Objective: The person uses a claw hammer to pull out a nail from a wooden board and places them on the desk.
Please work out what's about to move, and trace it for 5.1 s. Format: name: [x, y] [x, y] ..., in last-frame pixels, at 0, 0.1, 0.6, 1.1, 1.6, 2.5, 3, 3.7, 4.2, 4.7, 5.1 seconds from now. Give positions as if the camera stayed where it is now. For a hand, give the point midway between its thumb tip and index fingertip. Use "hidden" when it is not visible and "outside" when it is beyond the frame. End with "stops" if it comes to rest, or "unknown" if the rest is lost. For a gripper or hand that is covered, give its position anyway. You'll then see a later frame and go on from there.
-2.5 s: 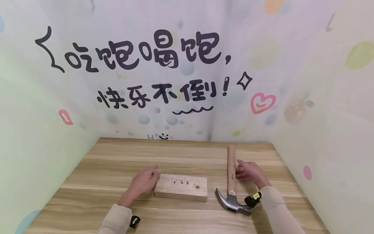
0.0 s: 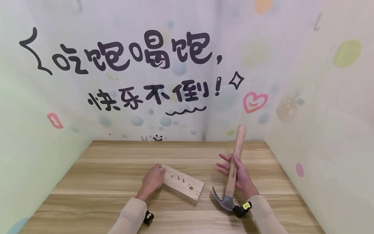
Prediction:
claw hammer with wooden handle: [233, 177] [232, 177] [233, 175] [220, 169] [204, 167] [188, 165] [189, 165] [191, 164] [192, 164] [198, 164] [209, 165]
wooden board: [181, 184] [181, 184] [185, 184] [188, 186] [191, 188] stops
small metal nail: [183, 180] [183, 180] [183, 180] [183, 180] [183, 180] hidden hidden hidden hidden hidden [193, 183]
left hand: [162, 166] [163, 166] [169, 163] [175, 162] [182, 163] [187, 168] [187, 166] [186, 165] [184, 168] [187, 164] [187, 164]
right hand: [231, 156] [231, 156] [231, 155] [214, 157] [191, 158] [174, 161] [175, 159] [176, 160] [179, 160] [187, 160] [200, 158]

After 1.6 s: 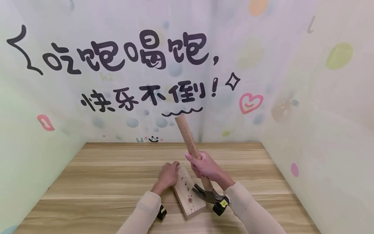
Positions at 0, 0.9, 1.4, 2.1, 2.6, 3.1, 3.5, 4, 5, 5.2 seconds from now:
claw hammer with wooden handle: [202, 169] [185, 167] [187, 167] [188, 166] [189, 166] [195, 166] [207, 167] [211, 167] [210, 160] [210, 160]
left hand: [178, 164] [184, 170] [184, 167] [183, 167] [180, 169] [183, 165] [184, 165] [184, 165] [178, 163] [179, 166]
right hand: [188, 159] [171, 163] [172, 161] [173, 162] [175, 161] [184, 161] [197, 160] [203, 160] [203, 154] [203, 153]

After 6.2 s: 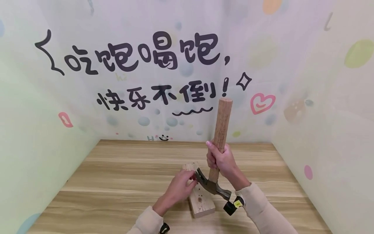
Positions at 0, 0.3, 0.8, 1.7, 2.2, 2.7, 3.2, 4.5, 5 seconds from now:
claw hammer with wooden handle: [217, 158] [216, 159] [216, 161] [210, 166] [209, 166] [210, 167] [210, 167] [210, 164] [198, 164]
small metal nail: [196, 177] [195, 178] [194, 176] [171, 176] [164, 181] hidden hidden [163, 183] [163, 183]
left hand: [198, 180] [197, 180] [196, 179] [170, 181] [162, 184] [160, 184] unknown
right hand: [210, 150] [209, 151] [209, 152] [200, 159] [200, 160] [200, 160] [200, 161] [197, 158] [184, 159]

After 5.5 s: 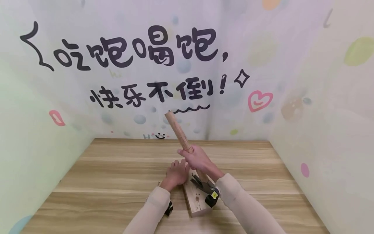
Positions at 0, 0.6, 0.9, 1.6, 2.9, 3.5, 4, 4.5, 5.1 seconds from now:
claw hammer with wooden handle: [193, 159] [194, 160] [194, 160] [204, 161] [214, 165] [213, 165] [213, 162] [214, 160] [217, 160]
left hand: [186, 163] [186, 164] [186, 164] [187, 164] [188, 164] [187, 163] [180, 164] [182, 166] [195, 176]
right hand: [179, 155] [180, 154] [180, 154] [191, 155] [203, 157] [204, 157] [205, 155] [207, 153] [211, 150]

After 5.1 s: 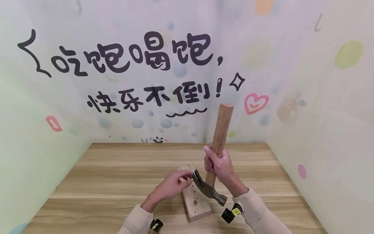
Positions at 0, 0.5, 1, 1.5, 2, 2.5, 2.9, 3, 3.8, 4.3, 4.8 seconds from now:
claw hammer with wooden handle: [214, 162] [213, 163] [212, 165] [212, 167] [211, 169] [210, 170] [209, 169] stops
small metal nail: [192, 178] [192, 179] [191, 179] [190, 177] [181, 173] [165, 173] [154, 176] [152, 178] [150, 186] stops
left hand: [193, 179] [193, 184] [194, 185] [189, 178] [181, 176] [165, 175] [154, 179] [152, 181] [149, 188] stops
right hand: [207, 153] [205, 154] [205, 156] [204, 158] [203, 161] [201, 161] [200, 162] [199, 162] [196, 164] stops

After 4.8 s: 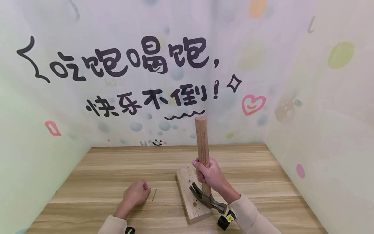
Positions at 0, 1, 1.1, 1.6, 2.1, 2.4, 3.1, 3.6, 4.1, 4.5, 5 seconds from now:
claw hammer with wooden handle: [205, 171] [206, 171] [206, 171] [202, 170] [199, 164] [193, 163] [188, 158] [189, 159] [190, 160] [191, 161] [197, 163]
left hand: [148, 191] [174, 170] [176, 168] [182, 168] stops
right hand: [194, 166] [195, 165] [195, 165] [190, 164] [186, 157] [179, 157] [176, 153] [177, 153] [177, 154] [178, 155] [186, 157]

